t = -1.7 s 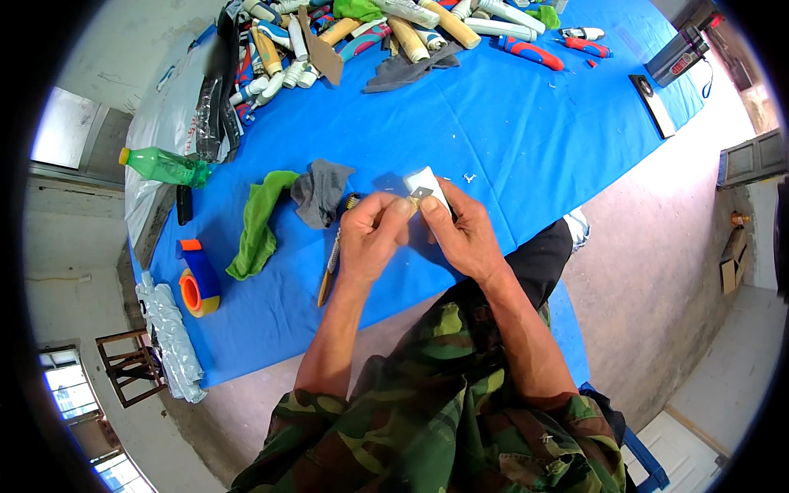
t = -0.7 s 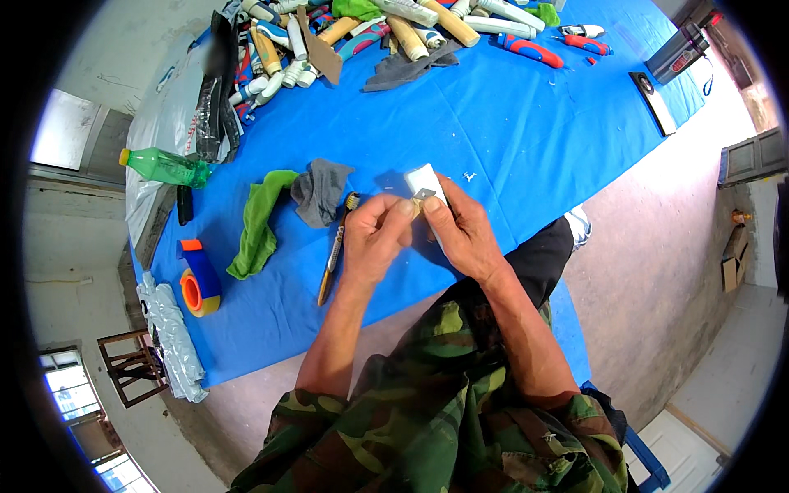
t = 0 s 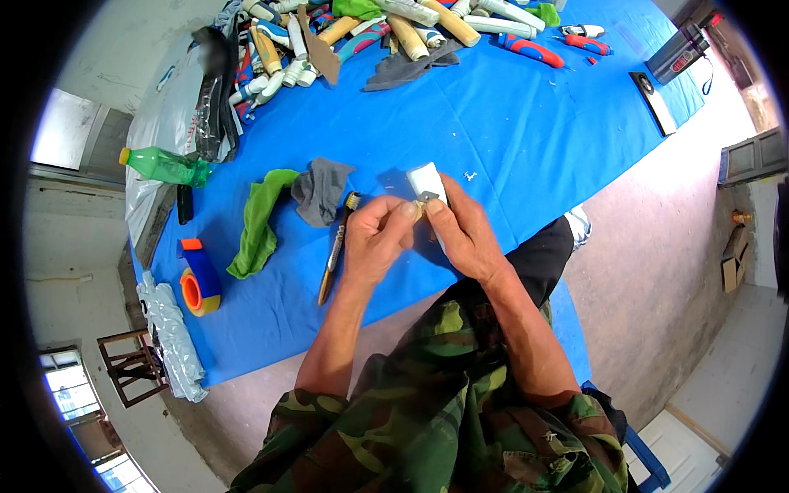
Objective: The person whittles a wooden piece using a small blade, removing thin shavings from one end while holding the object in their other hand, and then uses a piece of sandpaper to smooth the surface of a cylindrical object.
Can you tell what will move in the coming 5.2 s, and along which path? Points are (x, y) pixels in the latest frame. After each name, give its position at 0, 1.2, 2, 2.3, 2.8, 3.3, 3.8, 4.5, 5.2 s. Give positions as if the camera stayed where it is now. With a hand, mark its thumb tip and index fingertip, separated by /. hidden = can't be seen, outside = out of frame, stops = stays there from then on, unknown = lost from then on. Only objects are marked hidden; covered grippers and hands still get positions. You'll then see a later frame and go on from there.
small blade with wooden handle: (418, 207) (408, 203) (412, 203) (408, 201) (413, 204) (413, 208) (406, 203) stops
left hand: (411, 206)/(416, 216) (401, 200)/(404, 214) (404, 203)/(406, 215) (401, 199)/(404, 211) (407, 203)/(408, 215) (404, 205)/(407, 217) (399, 201)/(401, 213) (396, 201)/(400, 214) (392, 202)/(396, 213)
right hand: (430, 203)/(423, 180) (422, 203)/(418, 183) (423, 202)/(418, 181) (420, 201)/(417, 184) (425, 202)/(419, 184) (423, 203)/(419, 183) (418, 201)/(415, 186) (414, 199)/(413, 186) (411, 203)/(416, 180)

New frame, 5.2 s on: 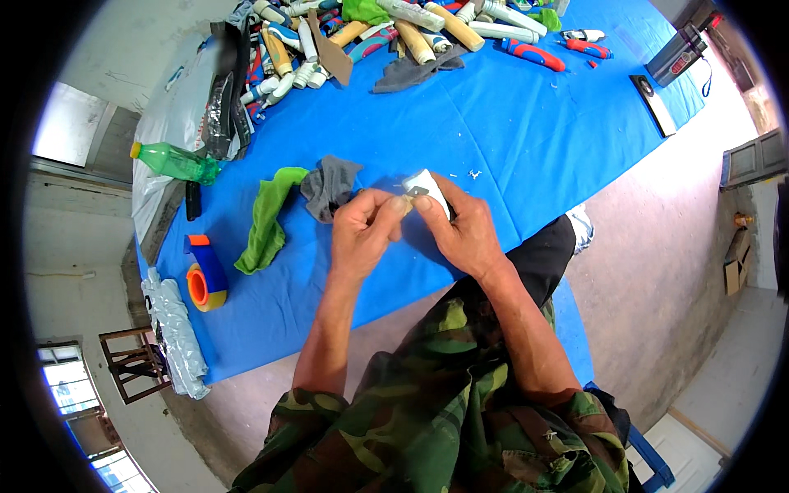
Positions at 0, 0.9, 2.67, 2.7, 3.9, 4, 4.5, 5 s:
white plastic cylindrical handle: (439, 201) (449, 218) stops
small blade with wooden handle: (407, 200) (425, 214) (422, 213) stops
left hand: (398, 199)/(402, 210) (415, 209)/(419, 224) (415, 211)/(416, 224) stops
right hand: (417, 200)/(422, 178) (436, 218)/(429, 186) (433, 211)/(427, 186) stops

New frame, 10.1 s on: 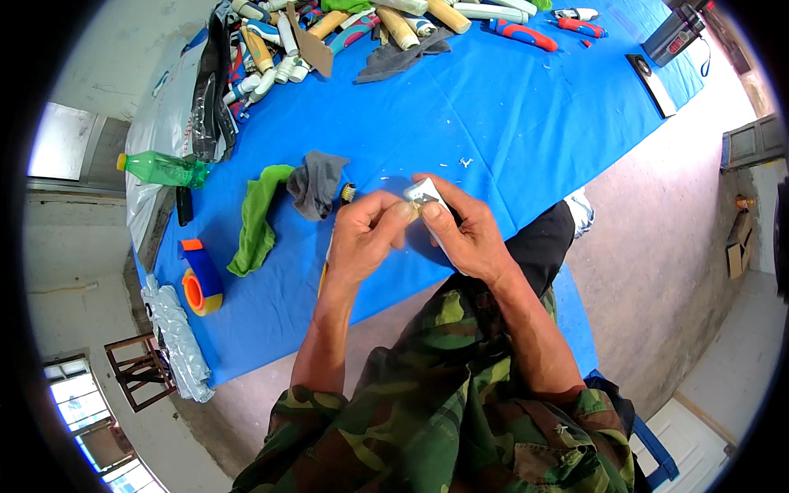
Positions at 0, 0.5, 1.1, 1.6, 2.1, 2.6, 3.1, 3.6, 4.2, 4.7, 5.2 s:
white plastic cylindrical handle: (440, 207) (445, 207) (442, 211) (496, 222) (509, 229) (511, 227) (508, 227) (506, 230) (479, 246) (462, 269) (466, 260)
small blade with wooden handle: (414, 207) (405, 197) (416, 198) (378, 172) (427, 151) (411, 151) (349, 135) (350, 163) stops
gray cloth: (316, 184) (316, 184) (316, 184) (316, 184) (316, 184) (316, 184) (316, 184) (316, 184) (327, 178) (493, 236) (491, 194)
left hand: (408, 204)/(408, 220) (398, 195)/(401, 208) (405, 195)/(408, 207) (371, 168)/(367, 156) (382, 170)/(399, 149) (378, 151)/(375, 135) (329, 140)/(324, 128) (296, 198)/(285, 192) (302, 198)/(294, 191) (453, 253)/(450, 231) (458, 209)/(452, 198)
right hand: (425, 207)/(417, 183) (426, 202)/(421, 180) (437, 211)/(428, 175) (503, 200)/(484, 182) (518, 210)/(502, 187) (518, 223)/(503, 182) (511, 219)/(501, 180) (507, 223)/(500, 183) (480, 233)/(468, 197) (473, 235)/(450, 216) (479, 236)/(456, 210)

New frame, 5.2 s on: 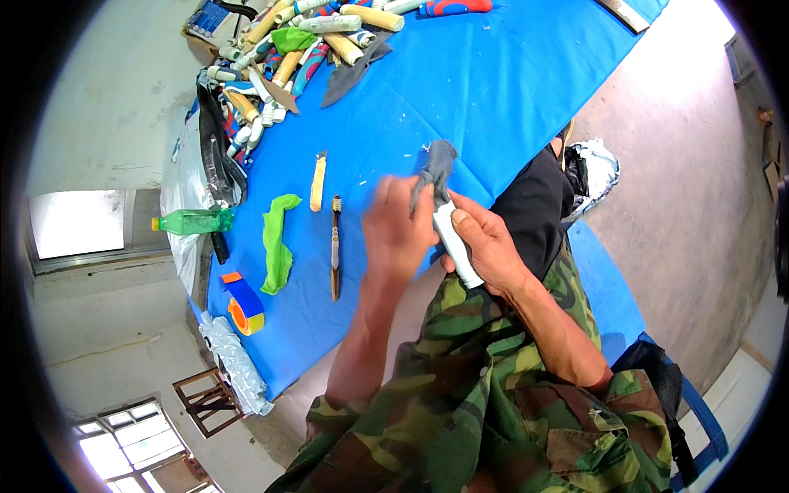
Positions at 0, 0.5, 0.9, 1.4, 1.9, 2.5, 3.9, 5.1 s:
white plastic cylindrical handle: (452, 240) (448, 232) (453, 246) (448, 232) (446, 249) (433, 224) (445, 238) (450, 229)
gray cloth: (435, 171) (409, 168) (449, 190) (441, 172) (436, 198) (424, 162) (432, 189) (425, 172)
left hand: (429, 194)/(419, 185) (397, 179)/(388, 175) (432, 217)/(431, 204) (424, 180)/(416, 176) (432, 221)/(430, 207) (405, 169)/(400, 161) (426, 211)/(423, 199) (415, 178)/(412, 170)
right hand: (457, 214)/(434, 195) (453, 206)/(432, 189) (453, 214)/(430, 215) (449, 211)/(430, 195) (442, 221)/(426, 200) (428, 232)/(427, 194) (440, 230)/(434, 197) (456, 217)/(433, 199)

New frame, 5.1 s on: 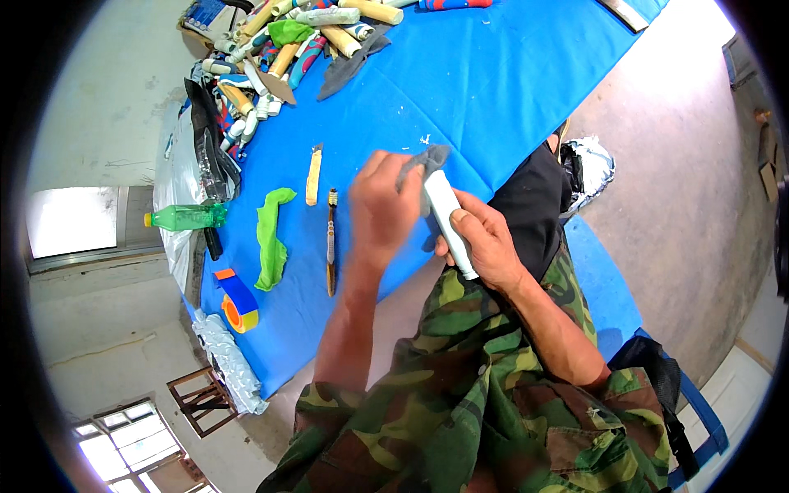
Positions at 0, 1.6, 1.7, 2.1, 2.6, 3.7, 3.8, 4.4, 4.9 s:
small blade with wooden handle: (313, 175) (313, 175) (313, 175) (313, 175) (313, 175) (302, 202) (303, 203) (318, 202) (306, 232)
gray cloth: (425, 165) (432, 171) (427, 171) (341, 146) (341, 146) (341, 146) (341, 146) (336, 157) (329, 173)
left hand: (416, 171)/(412, 163) (429, 188)/(423, 177) (421, 180)/(414, 171) (294, 192)/(278, 185) (341, 240)/(334, 243) (305, 224)/(301, 215) (307, 224)/(303, 214) (317, 208)/(318, 207) (302, 246)/(302, 243)

